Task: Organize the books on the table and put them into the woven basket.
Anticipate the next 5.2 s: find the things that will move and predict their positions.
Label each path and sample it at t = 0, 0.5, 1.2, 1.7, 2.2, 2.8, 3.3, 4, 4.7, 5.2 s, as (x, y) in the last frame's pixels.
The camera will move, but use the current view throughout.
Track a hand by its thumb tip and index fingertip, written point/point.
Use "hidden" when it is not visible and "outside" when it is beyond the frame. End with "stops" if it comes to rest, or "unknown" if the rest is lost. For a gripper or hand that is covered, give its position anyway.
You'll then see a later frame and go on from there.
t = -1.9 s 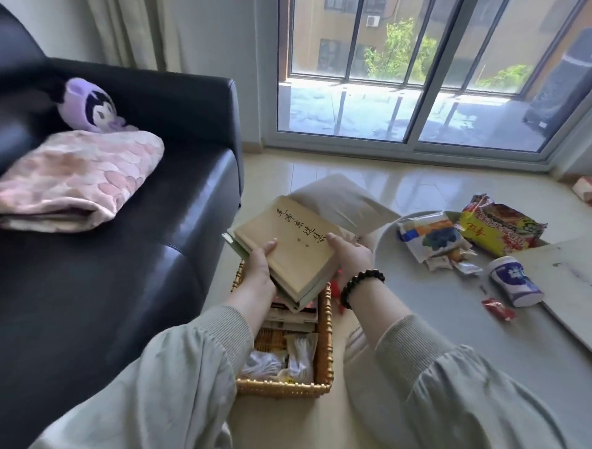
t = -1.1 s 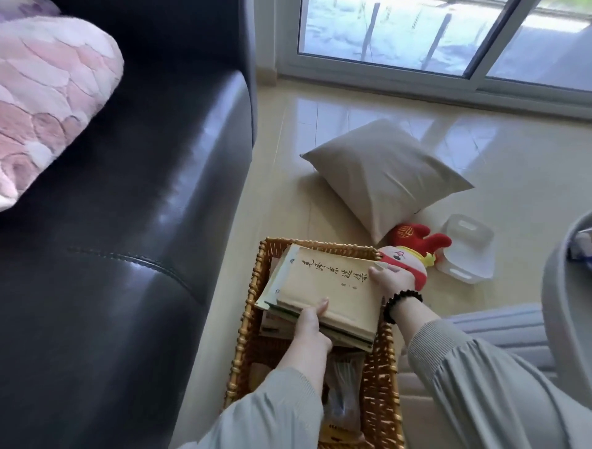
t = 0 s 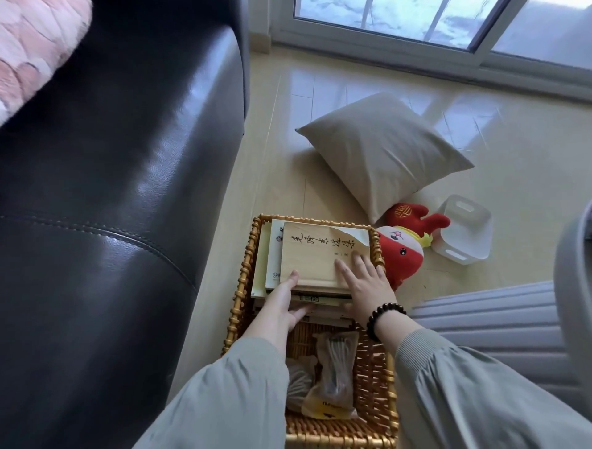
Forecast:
plastic bag of white cable: (299, 384) (292, 380) (292, 387) (281, 388) (281, 387) (282, 390) (296, 426) hidden hidden hidden
plastic bag of white cable: (334, 373) (332, 374) (324, 367) (315, 389) (312, 390) (317, 391) (332, 398) (332, 398) hidden hidden
left hand: (301, 270)/(294, 285) (280, 340)/(280, 338) (290, 382)/(286, 361) (282, 391)/(289, 359) (275, 393)/(284, 363) (278, 375)/(281, 346) (321, 356)/(317, 312) outside outside outside
right hand: (343, 299)/(338, 252) (346, 344)/(344, 335) (312, 364)/(307, 319) (329, 401)/(315, 367) (327, 407)/(317, 360) (329, 390)/(332, 359) (371, 350)/(382, 307) outside outside outside

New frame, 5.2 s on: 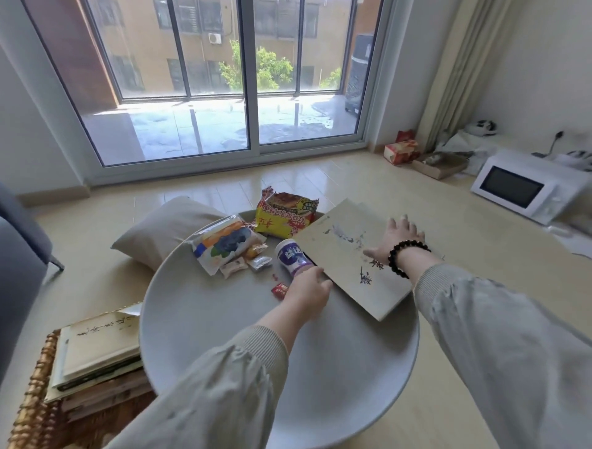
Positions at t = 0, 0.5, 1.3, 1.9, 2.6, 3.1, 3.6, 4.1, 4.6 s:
cream book with black calligraphy title: (363, 255) (356, 260) (332, 211) (263, 245) (258, 281) (271, 277) (338, 245) (334, 225) (291, 331)
white book with red logo: hidden (381, 213) hidden hidden hidden (187, 264) (187, 301) (257, 299) (210, 294)
left hand: (325, 280)/(322, 269) (342, 277)/(328, 275) (261, 224)/(246, 161) (221, 276)/(219, 265) (221, 307)/(227, 268) (221, 293)/(218, 269) (161, 307)/(165, 276) (238, 301)/(215, 266) (188, 278)/(181, 271)
right hand: (364, 249)/(394, 216) (377, 241)/(398, 240) (369, 173)/(351, 172) (296, 199)/(370, 132) (279, 276)/(281, 238) (298, 263)/(304, 265) (366, 246)/(367, 237) (317, 248)/(283, 265) (272, 250)/(245, 256)

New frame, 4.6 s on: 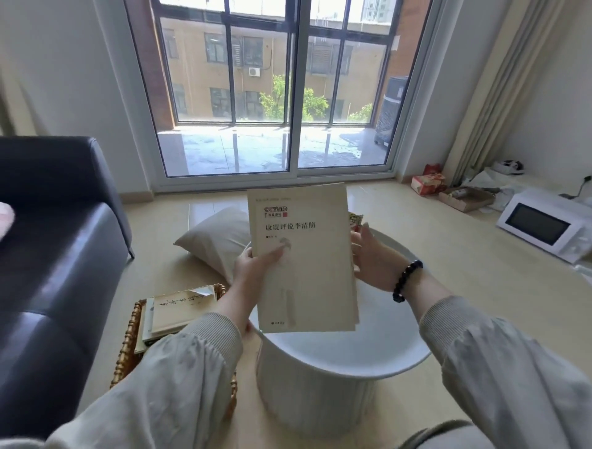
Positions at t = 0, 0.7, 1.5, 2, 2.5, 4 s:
stack of books with tan cover on top: (180, 311) (180, 311) (180, 311) (180, 311) (180, 311) (165, 309)
cream book with black calligraphy title: (354, 292) (69, 249) (180, 290) (123, 326) (163, 307) (146, 306)
white book with red logo: (303, 259) (155, 253) (188, 328) (190, 317) (175, 292) (148, 291)
left hand: (286, 250)/(278, 246) (129, 245)/(133, 255) (135, 349)/(130, 354) (113, 306)/(134, 315) (149, 291)/(148, 295) (135, 295)/(131, 299)
right hand: (361, 226)/(326, 238) (175, 264)/(188, 250) (207, 324)/(208, 311) (216, 313)/(231, 314) (217, 281)/(216, 291) (202, 306)/(210, 314)

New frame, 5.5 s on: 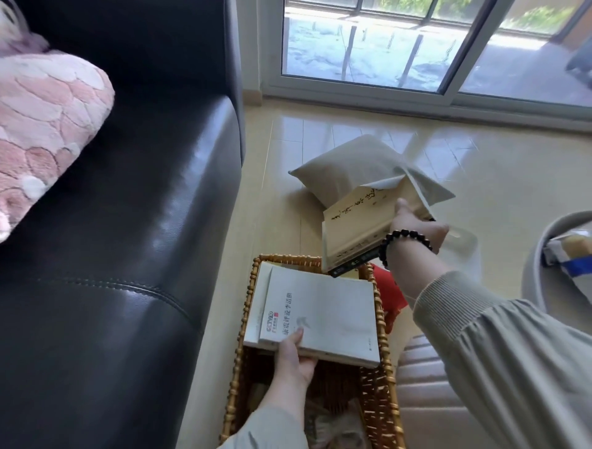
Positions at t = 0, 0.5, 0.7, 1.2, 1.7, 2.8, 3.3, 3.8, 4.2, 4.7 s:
stack of books with tan cover on top: (372, 222) (346, 244) (341, 253) (335, 286) (330, 293) (330, 288) stops
cream book with black calligraphy title: (254, 310) (257, 307) (258, 307) (258, 304) (262, 293) stops
white book with red logo: (319, 313) (320, 313) (322, 316) (316, 331) (329, 346) stops
plastic bag of white cable: (313, 421) (313, 421) (313, 421) (313, 421) (313, 421) (290, 427) (291, 389) (305, 403) (313, 422) (313, 422)
plastic bag of white cable: (342, 429) (342, 429) (342, 429) (342, 429) (342, 429) (324, 426) (338, 396) (339, 400) (343, 394) (343, 394)
left hand: (307, 331)/(296, 318) (286, 325)/(282, 335) (283, 327)/(279, 333) (268, 321)/(277, 330) (293, 301)/(266, 280) (288, 435)/(283, 399) (298, 392)/(277, 397) (291, 400)/(292, 401) (285, 378)/(292, 370) (252, 387)/(234, 339)
right hand: (402, 195)/(421, 217) (377, 238)/(382, 258) (373, 256)/(378, 268) (360, 295)/(362, 303) (354, 308)/(377, 323) (340, 441)/(336, 409) (346, 404)/(353, 395) (349, 396)/(350, 389) (372, 372)/(375, 354) (384, 395)/(396, 382)

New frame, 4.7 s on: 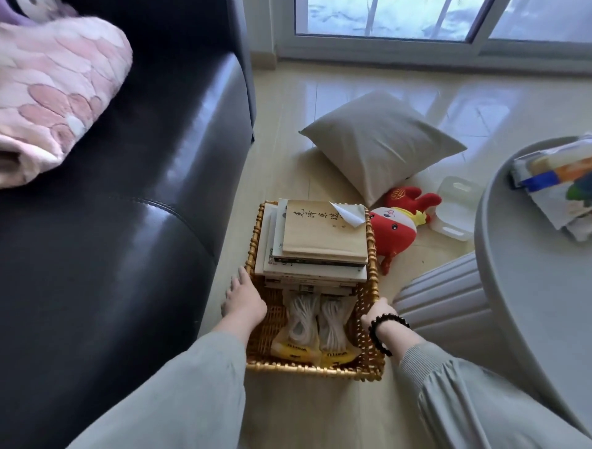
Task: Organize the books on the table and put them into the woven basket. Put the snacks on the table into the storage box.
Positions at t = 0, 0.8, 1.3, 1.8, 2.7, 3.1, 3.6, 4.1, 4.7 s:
woven wicker basket: (313, 293) (312, 275) (271, 272) stops
left hand: (254, 301)/(240, 264) (264, 254)/(266, 234) (362, 244)/(365, 208) (512, 315)/(522, 307) (483, 227)/(459, 195) (449, 148)/(445, 144) (541, 1)/(516, 17) unknown
right hand: (367, 314)/(381, 306) (351, 258)/(363, 238) (500, 243)/(509, 202) outside outside (538, 163)/(536, 160) outside outside unknown

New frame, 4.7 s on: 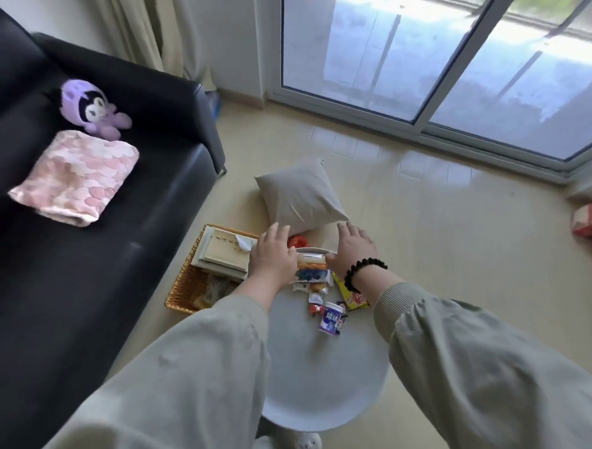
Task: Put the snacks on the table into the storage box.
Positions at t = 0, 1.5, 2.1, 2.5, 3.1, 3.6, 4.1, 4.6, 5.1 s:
white plastic storage box: (334, 249) (334, 249) (334, 249) (332, 252) (367, 207) (366, 247) (290, 335) (284, 327) (286, 327)
yellow instant noodle packet: (352, 293) (352, 293) (352, 293) (352, 293) (352, 293) (352, 293) (352, 293) (359, 289) (342, 279)
left hand: (293, 242)/(284, 221) (381, 231)/(369, 230) (339, 257)/(328, 257) (330, 267)/(321, 272) (374, 232)/(366, 237) (373, 286)/(373, 286) (322, 353)/(325, 351) (321, 341)/(315, 347) (323, 349)/(316, 357)
right hand: (329, 250)/(340, 219) (387, 212)/(368, 202) (344, 237)/(335, 227) (338, 234)/(329, 230) (372, 176)/(360, 177) (365, 207)/(351, 208) (341, 283)/(329, 268) (357, 280)/(343, 259) (337, 272)/(329, 259)

